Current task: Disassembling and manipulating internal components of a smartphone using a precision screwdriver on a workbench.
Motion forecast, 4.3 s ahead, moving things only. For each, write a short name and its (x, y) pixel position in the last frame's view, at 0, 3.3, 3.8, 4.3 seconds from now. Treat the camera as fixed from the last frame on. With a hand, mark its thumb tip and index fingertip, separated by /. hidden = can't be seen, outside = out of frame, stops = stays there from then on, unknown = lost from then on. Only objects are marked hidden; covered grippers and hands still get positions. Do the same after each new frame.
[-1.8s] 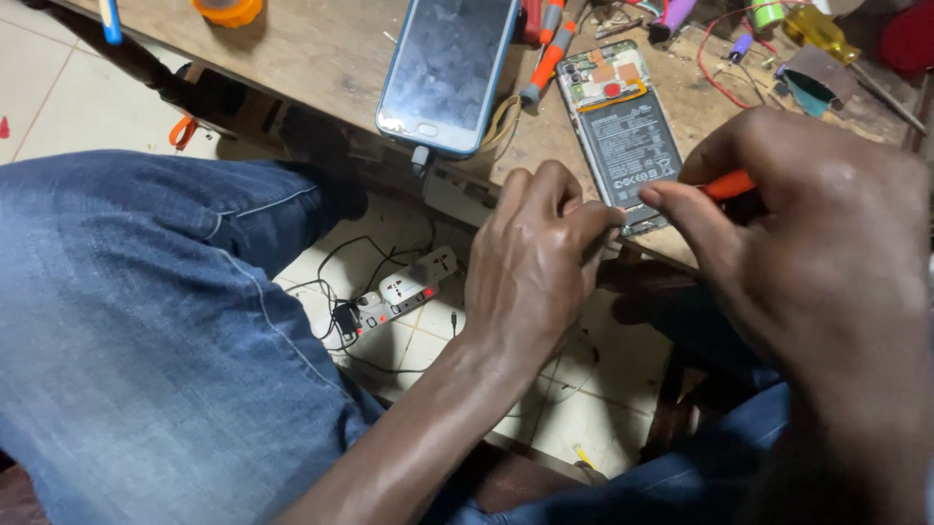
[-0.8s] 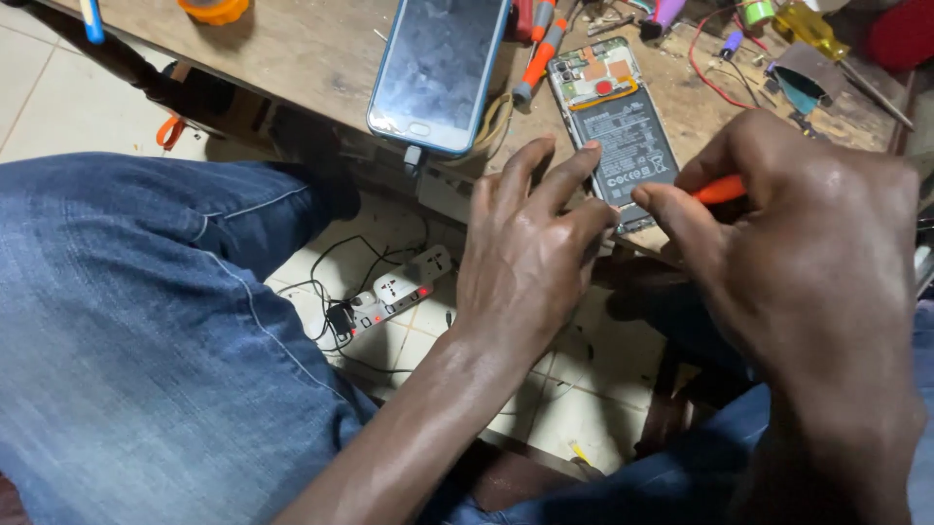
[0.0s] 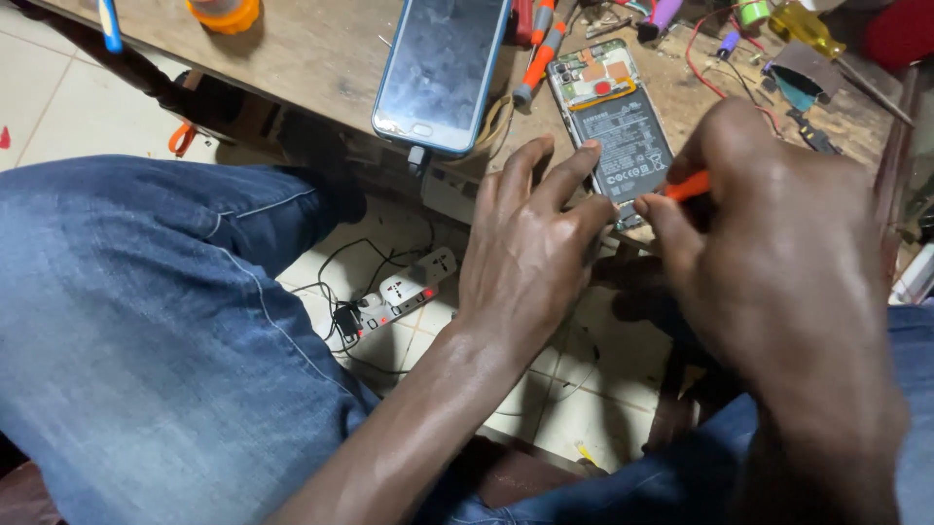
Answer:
orange precision screwdriver with grey cap: (689, 185) (772, 202) (821, 192) (808, 179)
right hand: (646, 205)/(701, 183) (727, 210)/(759, 234) (732, 206)/(732, 207) (696, 187)/(693, 179)

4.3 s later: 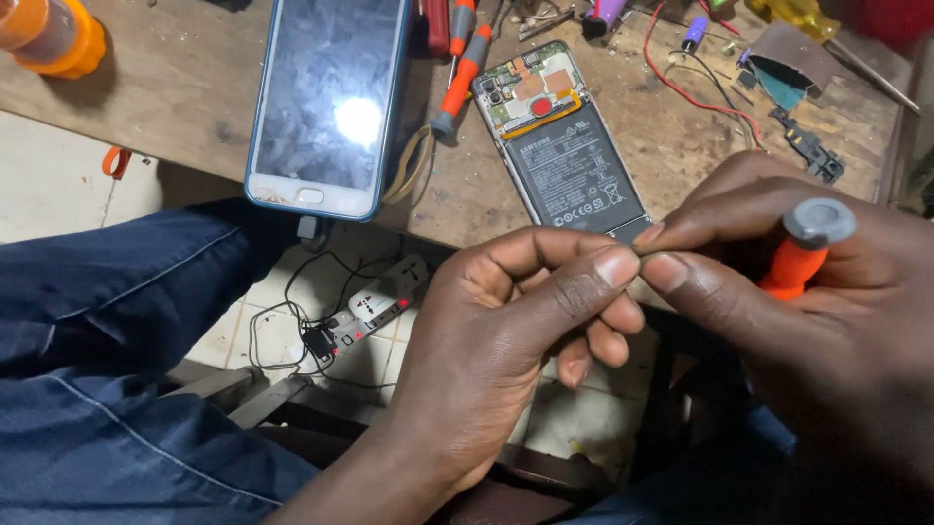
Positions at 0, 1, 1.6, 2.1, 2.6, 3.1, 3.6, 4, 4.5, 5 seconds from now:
orange precision screwdriver with grey cap: (797, 260) (726, 233) (713, 232) (726, 235) (731, 231) (738, 227) (731, 227) (741, 227) (739, 225) (746, 218)
left hand: (622, 259)/(636, 268) (605, 275)/(614, 249) (602, 280)/(609, 258) (595, 273)/(600, 265) (597, 274)/(602, 262) (592, 271)/(601, 267) (601, 278)/(602, 269) (593, 269)/(602, 265) (599, 270)/(604, 258) (599, 268)/(609, 257)
right hand: (654, 261)/(651, 246) (689, 240)/(680, 230) (681, 238)/(675, 234) (680, 238)/(677, 241) (669, 240)/(670, 240) (673, 246)/(665, 244) (663, 244)/(664, 241) (673, 244)/(669, 240) (673, 239)/(667, 243) (672, 234)/(669, 254)

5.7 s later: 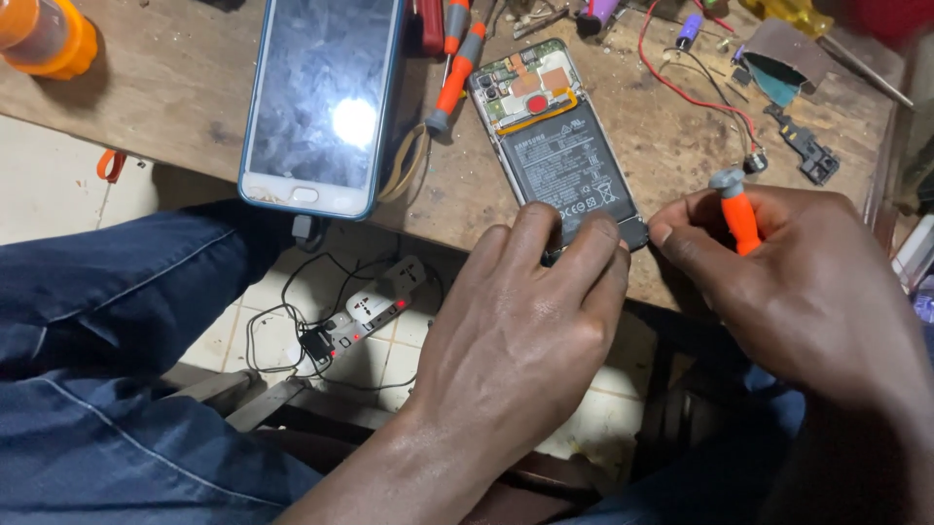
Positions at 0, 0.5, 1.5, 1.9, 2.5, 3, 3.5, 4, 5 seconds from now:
orange precision screwdriver with grey cap: (738, 214) (834, 234) (816, 178) (811, 177) (811, 178) (804, 183) (761, 194) (781, 206) (772, 205)
left hand: (588, 270)/(601, 255) (590, 266)/(602, 257) (600, 268)/(623, 240) (599, 266)/(620, 239) (603, 264)/(619, 241) (598, 262)/(618, 238) (605, 266)/(618, 233) (606, 269)/(616, 236) (597, 289)/(620, 243)
right hand: (665, 225)/(659, 257) (883, 128)/(803, 187) (766, 160)/(743, 181) (759, 160)/(734, 184) (764, 162)/(746, 175) (737, 162)/(734, 182) (694, 213)/(751, 109) (695, 200)/(760, 161) (689, 188)/(760, 198)

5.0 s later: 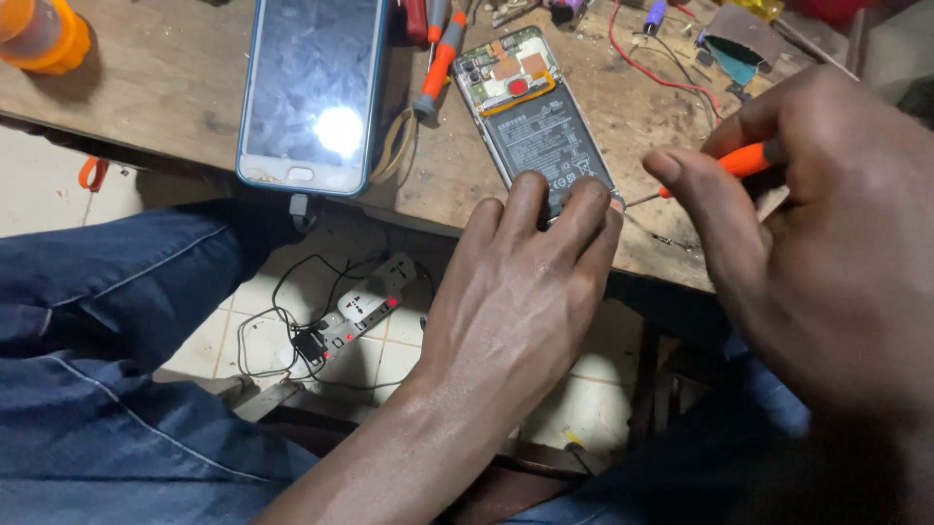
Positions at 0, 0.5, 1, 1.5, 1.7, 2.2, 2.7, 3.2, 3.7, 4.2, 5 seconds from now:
orange precision screwdriver with grey cap: (734, 163) (736, 159) (742, 158) (742, 147) (741, 161) (730, 179) (692, 182) (766, 159) (832, 190) (814, 196) (808, 195)
left hand: (581, 253)/(600, 208) (579, 264)/(610, 197) (578, 264)/(607, 200) (582, 258)/(608, 202) (576, 262)/(606, 203) (587, 255)/(605, 206) (580, 264)/(612, 207) (580, 262)/(608, 208) (635, 311)/(647, 266) (623, 300)/(643, 255) (620, 308)/(641, 253)
right hand: (660, 152)/(724, 158) (644, 155)/(729, 164) (670, 165)/(717, 154) (678, 128)/(738, 131) (651, 133)/(733, 115) (681, 189)/(710, 148) (642, 221)/(690, 154) (697, 177)/(743, 148) (753, 203)/(827, 165) (740, 210)/(809, 169) (738, 210)/(803, 172)

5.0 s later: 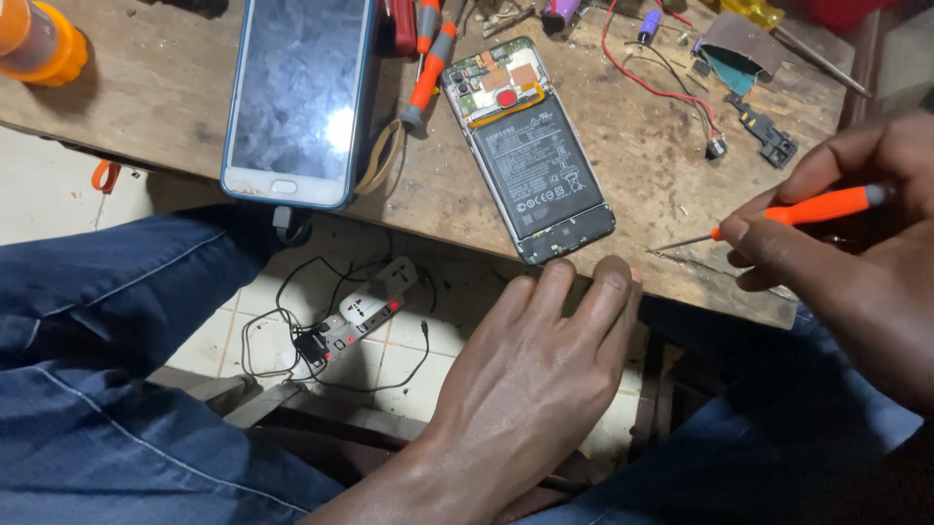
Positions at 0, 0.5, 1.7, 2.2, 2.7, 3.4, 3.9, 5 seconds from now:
orange precision screwdriver with grey cap: (800, 211) (794, 205) (731, 203) (724, 203) (723, 203) (695, 223) (699, 207) (695, 208)
left hand: (604, 323)/(627, 267) (602, 314)/(631, 255) (503, 271)/(529, 257) (510, 279)/(532, 252) (512, 279)/(528, 258) (503, 278)/(521, 263) (499, 274)/(516, 262) (532, 253)/(528, 222)
right hand: (728, 224)/(795, 187) (722, 221)/(787, 179) (650, 216)/(720, 183) (644, 216)/(713, 183) (645, 217)/(710, 183) (627, 227)/(657, 218) (617, 200)/(676, 191) (623, 206)/(671, 173)

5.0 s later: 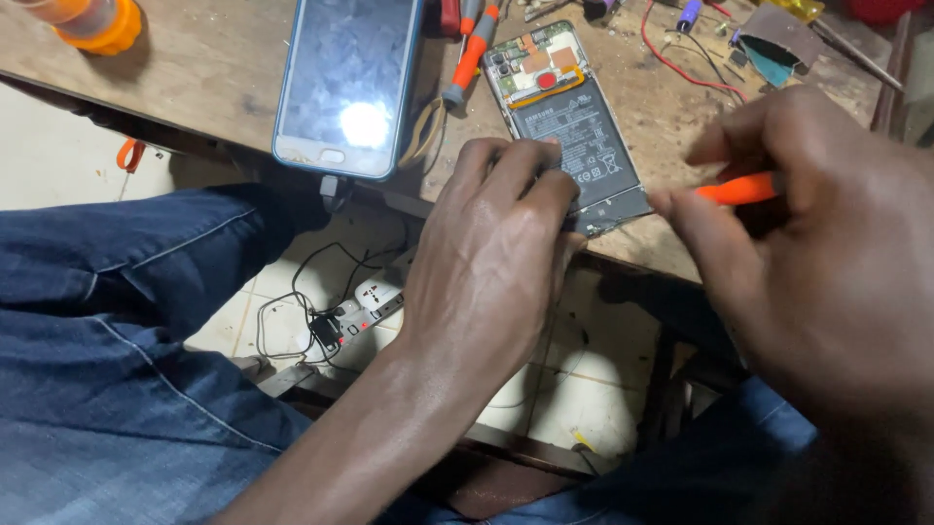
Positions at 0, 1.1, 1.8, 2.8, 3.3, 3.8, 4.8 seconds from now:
orange precision screwdriver with grey cap: (734, 191) (726, 199) (705, 187) (853, 206) (869, 203) stops
left hand: (566, 233)/(564, 202) (555, 225)/(554, 208) (569, 243)/(559, 213) (570, 245)/(560, 226) (568, 245)/(559, 223) (571, 247)/(557, 228) (679, 257)/(669, 251)
right hand: (660, 188)/(711, 157) (634, 204)/(728, 181) (649, 201)/(714, 193) (768, 218)/(817, 197) (777, 216)/(812, 201) (782, 212)/(836, 189) (778, 221)/(836, 195)

